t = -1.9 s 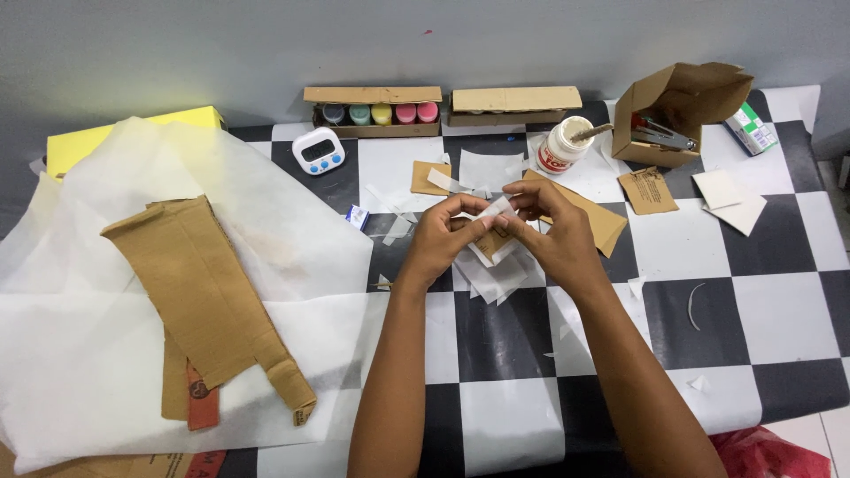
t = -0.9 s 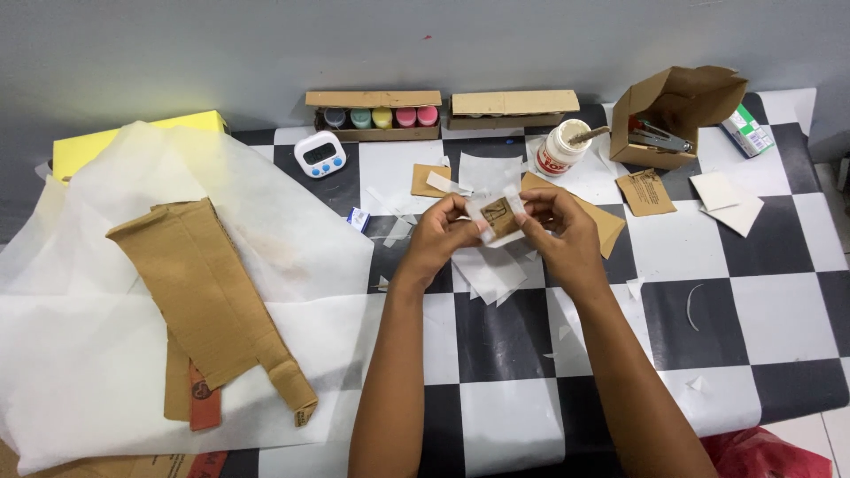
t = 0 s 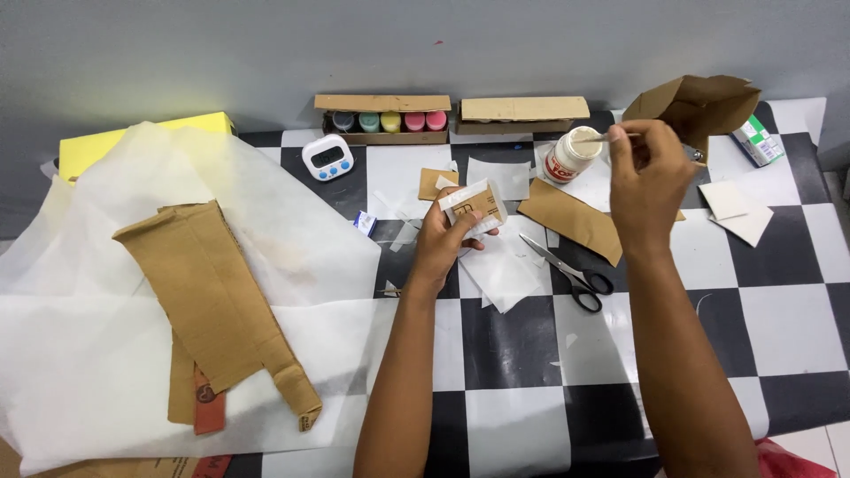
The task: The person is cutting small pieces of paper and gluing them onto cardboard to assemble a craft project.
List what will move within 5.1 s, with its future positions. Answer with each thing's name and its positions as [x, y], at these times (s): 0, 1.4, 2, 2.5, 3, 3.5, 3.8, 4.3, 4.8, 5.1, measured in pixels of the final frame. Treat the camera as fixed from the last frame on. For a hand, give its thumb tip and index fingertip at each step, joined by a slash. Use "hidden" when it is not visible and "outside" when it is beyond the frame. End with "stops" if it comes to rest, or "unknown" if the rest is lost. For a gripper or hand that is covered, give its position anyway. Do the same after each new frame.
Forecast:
white glue jar with red label: [572, 155] [576, 179] [563, 204] [559, 180] [570, 202] stops
wooden glue stick applicator: [604, 137] [593, 153] [582, 178] [573, 162] [589, 185] [586, 190] [587, 191] [588, 195] [627, 182] [628, 173]
rectangular brown cardboard strip: [571, 220] [571, 220] [570, 240] [570, 234] [596, 267] stops
left hand: [480, 215]/[473, 197] [467, 198]/[471, 201] [463, 197]/[466, 198] [465, 197]/[468, 195] [467, 198]/[469, 195] [464, 199]/[465, 196] [462, 199]/[460, 197] [462, 203]/[459, 196] [459, 202]/[459, 195] [452, 197]/[451, 193]
right hand: [616, 126]/[614, 131] [577, 197]/[583, 154] [562, 205]/[577, 166] [559, 198]/[565, 154] [576, 221]/[571, 169] [575, 191]/[582, 183] [587, 189]/[589, 184] [582, 197]/[587, 188] [661, 162]/[662, 164] [689, 168]/[687, 167]

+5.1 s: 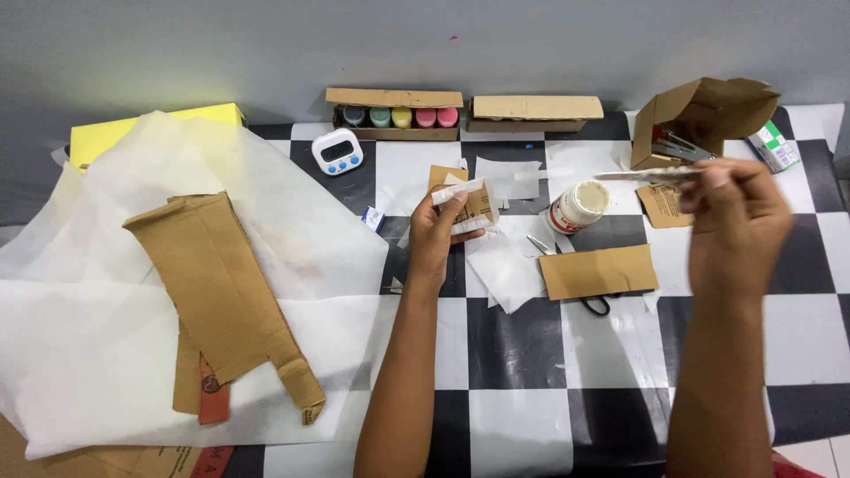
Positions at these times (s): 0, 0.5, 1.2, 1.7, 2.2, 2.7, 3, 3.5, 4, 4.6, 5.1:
small cardboard square edged with white paper: [467, 207] [453, 194] [464, 189] [474, 185] [473, 184] [472, 184] [474, 183] [474, 189] stops
wooden glue stick applicator: [644, 175] [497, 185] [492, 193] [487, 193] [488, 192] [490, 191] [491, 192] [492, 193] stops
left hand: [463, 195]/[462, 190] [445, 185]/[442, 190] [457, 191]/[451, 186] [470, 191]/[473, 176] [469, 192]/[469, 173] [468, 193]/[470, 175] [466, 191]/[469, 177] [469, 193]/[474, 183] [469, 191]/[477, 183] [466, 192]/[471, 177] [470, 190]/[477, 180]
right hand: [708, 172]/[705, 171] [531, 208]/[536, 194] [525, 214]/[529, 207] [522, 212]/[523, 205] [524, 210]/[526, 203] [523, 208]/[524, 200] [530, 208]/[527, 203] [532, 204]/[523, 202] stops

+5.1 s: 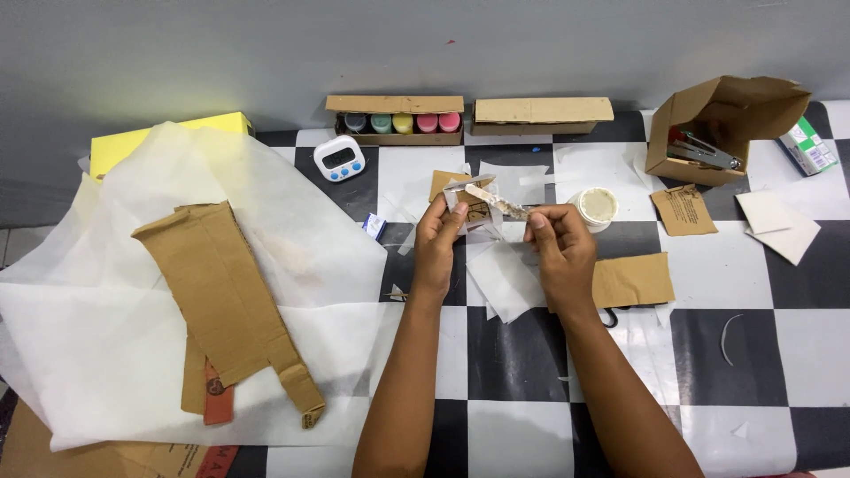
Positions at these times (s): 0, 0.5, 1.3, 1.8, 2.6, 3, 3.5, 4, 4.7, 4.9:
wooden glue stick applicator: [497, 202] [498, 200] [648, 208] [605, 205] [652, 189] [579, 207] [512, 205] [513, 201] [518, 204] [520, 205]
right hand: [535, 214]/[529, 214] [538, 213]/[530, 214] [693, 202]/[685, 199] [608, 204]/[605, 197] [708, 187]/[699, 182] [634, 205]/[622, 202] [553, 224]/[552, 211] [554, 222]/[549, 209] [563, 220]/[556, 210] [565, 218]/[556, 212]

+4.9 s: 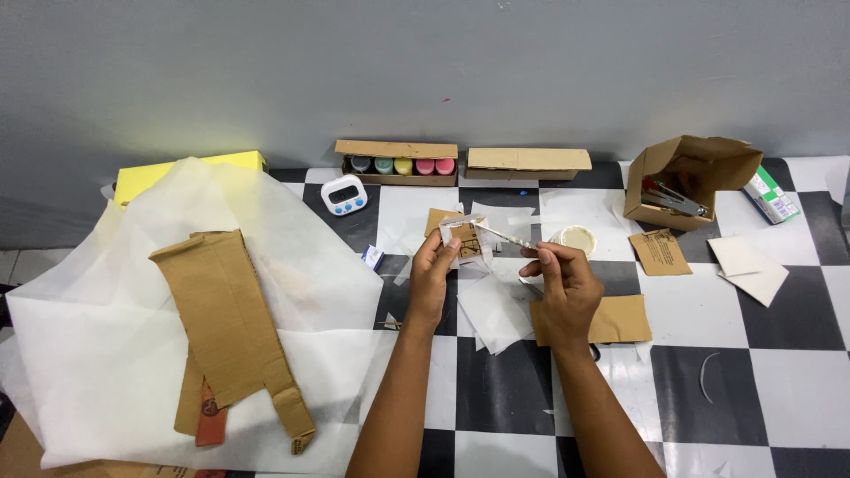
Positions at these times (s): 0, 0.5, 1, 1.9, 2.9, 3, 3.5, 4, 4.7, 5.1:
left hand: [458, 237]/[464, 221] [465, 237]/[470, 237] [465, 238]/[470, 236] [471, 239]/[476, 239] [460, 239]/[466, 223] [459, 239]/[464, 223] [466, 243]/[474, 231] [467, 244]/[475, 231] [468, 242]/[475, 228] [462, 239]/[467, 224]
right hand: [547, 249]/[538, 244] [552, 246]/[544, 244] [555, 245]/[546, 243] [540, 246]/[531, 246] [537, 253]/[532, 243] [541, 252]/[536, 242] [527, 255]/[524, 245] [533, 252]/[529, 242] [534, 252]/[529, 242] [559, 249]/[554, 240]

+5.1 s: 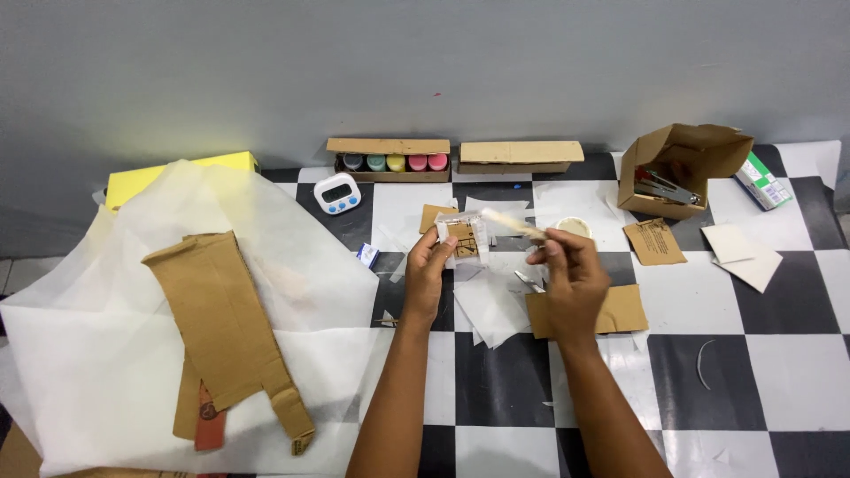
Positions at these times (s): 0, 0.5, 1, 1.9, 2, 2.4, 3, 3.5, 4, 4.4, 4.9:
wooden glue stick applicator: [514, 223] [582, 233] [569, 236] [486, 227] [485, 227] [489, 227] [481, 232] [481, 232] [490, 228] [499, 226] [485, 230]
right hand: [553, 242]/[548, 233] [596, 228]/[601, 231] [577, 226]/[584, 231] [522, 241]/[517, 232] [522, 241]/[516, 233] [529, 241]/[521, 233] [518, 246]/[510, 237] [520, 244]/[512, 235] [530, 242]/[522, 235] [539, 241]/[532, 232] [525, 245]/[519, 238]

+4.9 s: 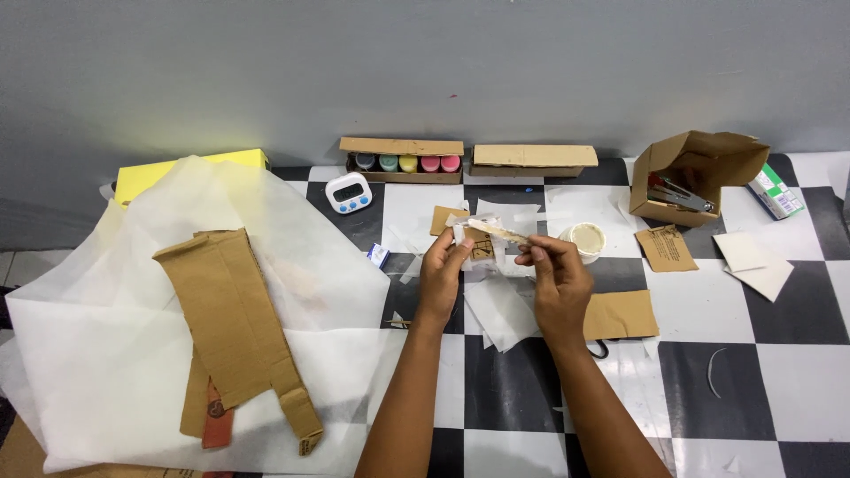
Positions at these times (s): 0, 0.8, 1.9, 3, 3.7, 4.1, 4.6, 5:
small cardboard square edged with white paper: [479, 242] [476, 240] [478, 241] [474, 238] [470, 242] [471, 244] [489, 259] [495, 264]
wooden glue stick applicator: [498, 231] [511, 230] [505, 231] [583, 229] [590, 240] [589, 240] hidden hidden
left hand: [470, 240]/[477, 225] [468, 238]/[475, 222] [469, 238]/[475, 227] [465, 236]/[471, 219] [469, 241]/[471, 229] [473, 243]/[475, 230] [500, 263]/[494, 249] [503, 275]/[502, 258]
right hand: [539, 247]/[532, 239] [553, 245]/[544, 236] [545, 245]/[538, 237] [631, 240]/[622, 237] [584, 247]/[587, 233] [602, 241]/[602, 235] [531, 242]/[520, 233] [509, 243]/[502, 249]

